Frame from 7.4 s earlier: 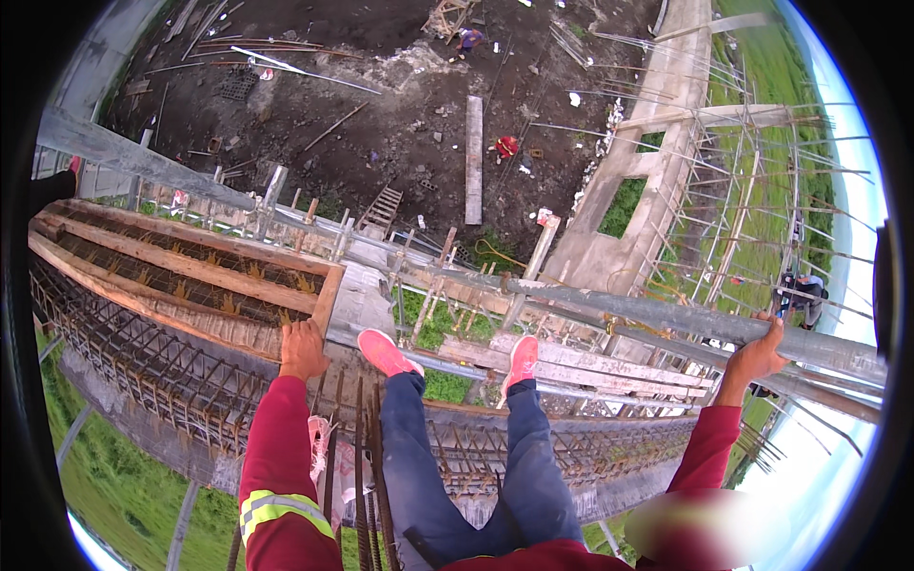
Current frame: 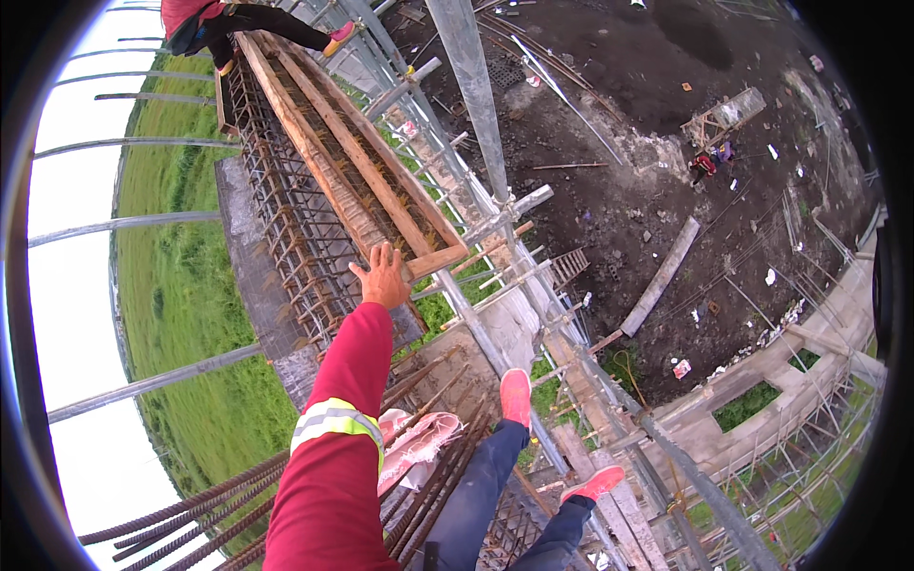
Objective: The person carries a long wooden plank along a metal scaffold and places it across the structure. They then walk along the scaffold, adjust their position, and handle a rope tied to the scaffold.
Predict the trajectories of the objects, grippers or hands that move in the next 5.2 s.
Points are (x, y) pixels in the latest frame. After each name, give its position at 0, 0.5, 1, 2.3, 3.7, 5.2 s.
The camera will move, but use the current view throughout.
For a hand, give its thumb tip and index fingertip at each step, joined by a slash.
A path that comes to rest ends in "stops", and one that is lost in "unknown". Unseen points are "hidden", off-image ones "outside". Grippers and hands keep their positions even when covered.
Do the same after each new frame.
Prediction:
long curved wooden formwork plank: (350, 154) (352, 150) (359, 156) (290, 175) (287, 179) (274, 145)
left hand: (406, 288)/(396, 251) (413, 274)/(401, 238) (410, 249)/(377, 218) (355, 306)/(352, 302) (372, 309)/(348, 283) (356, 308)/(339, 312)

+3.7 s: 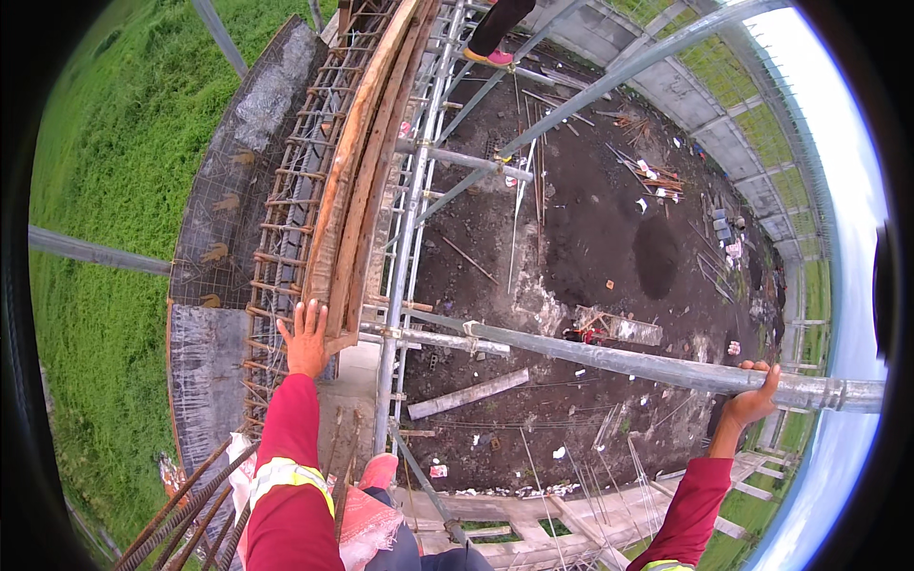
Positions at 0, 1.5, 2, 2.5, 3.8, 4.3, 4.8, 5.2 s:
long curved wooden formwork plank: (364, 157) (403, 87) (394, 81) (372, 93) (406, 68) (410, 62) outside outside
left hand: (326, 347)/(323, 308) (311, 335)/(289, 322) (280, 361)/(291, 383) (302, 386)/(308, 387) (341, 265)/(344, 269) (360, 145)/(363, 169) (408, 143)/(400, 162) (586, 96)/(586, 118)
right hand: (777, 367)/(771, 366) (748, 416)/(739, 403) (735, 451)/(723, 444) (761, 420)/(743, 415) (762, 425)/(743, 418) (750, 431)/(730, 426) (722, 457)/(711, 460) (676, 472)/(695, 464)

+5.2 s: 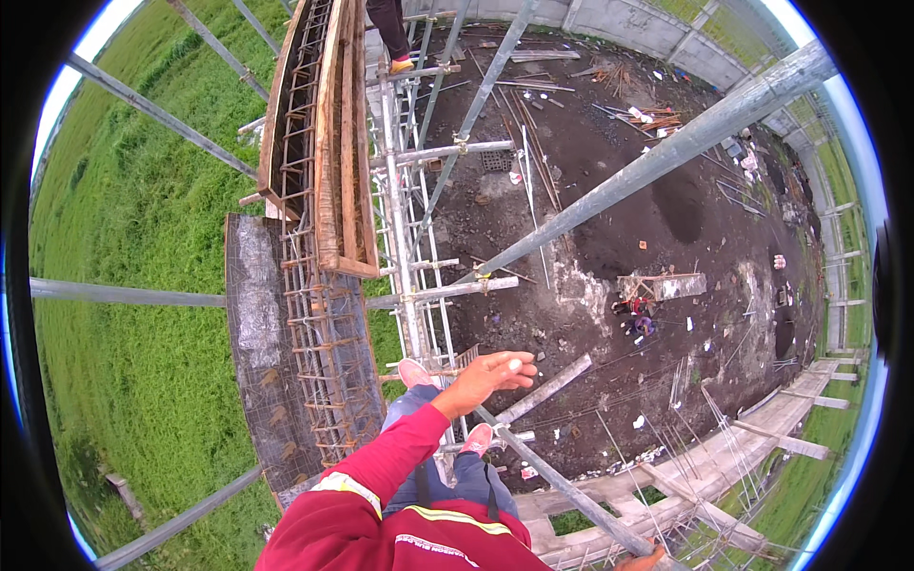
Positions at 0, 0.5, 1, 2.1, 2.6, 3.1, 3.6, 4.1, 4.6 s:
right hand: (637, 554)/(656, 546) (641, 524)/(640, 522) (634, 513)/(637, 514) outside outside outside outside outside outside

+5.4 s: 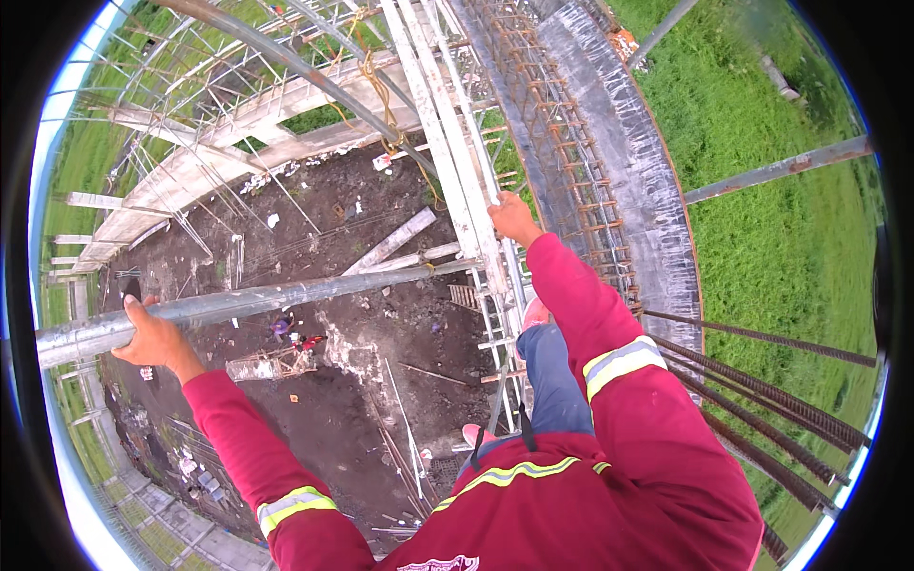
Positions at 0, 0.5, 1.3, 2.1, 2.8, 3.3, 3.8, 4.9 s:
yellow rope: (374, 83) (374, 83) (374, 83) (374, 83) (374, 83) (374, 83) (374, 83) outside
left hand: (126, 294)/(119, 321) (142, 326)/(136, 352) (186, 391)/(206, 399) (343, 126)/(345, 136) (251, 11)/(241, 28) (230, 28)/(235, 37) (196, 29)/(193, 41) outside
right hand: (492, 207)/(501, 195) (573, 245)/(574, 249) (503, 80)/(505, 85) (471, 14)/(473, 21) outside outside (404, 0)/(403, 1) outside

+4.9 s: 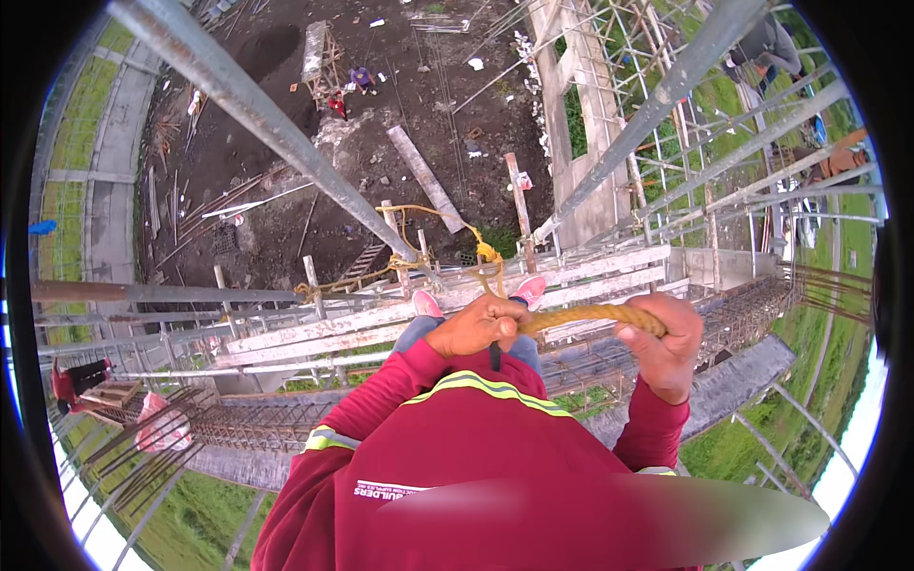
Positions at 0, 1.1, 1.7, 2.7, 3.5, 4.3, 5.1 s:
yellow rope: (571, 315) (641, 178) (636, 122) (716, 200) (574, 251) (571, 304) (605, 320)
left hand: (502, 323)/(522, 325) (478, 236)/(455, 202) (450, 127)/(449, 138) (471, 220)/(461, 217) (403, 130)/(386, 133) (458, 178)/(445, 167) (533, 250)/(535, 253)
right hand: (617, 335)/(624, 322) (797, 147)/(760, 111) (589, 158)/(565, 133) unknown

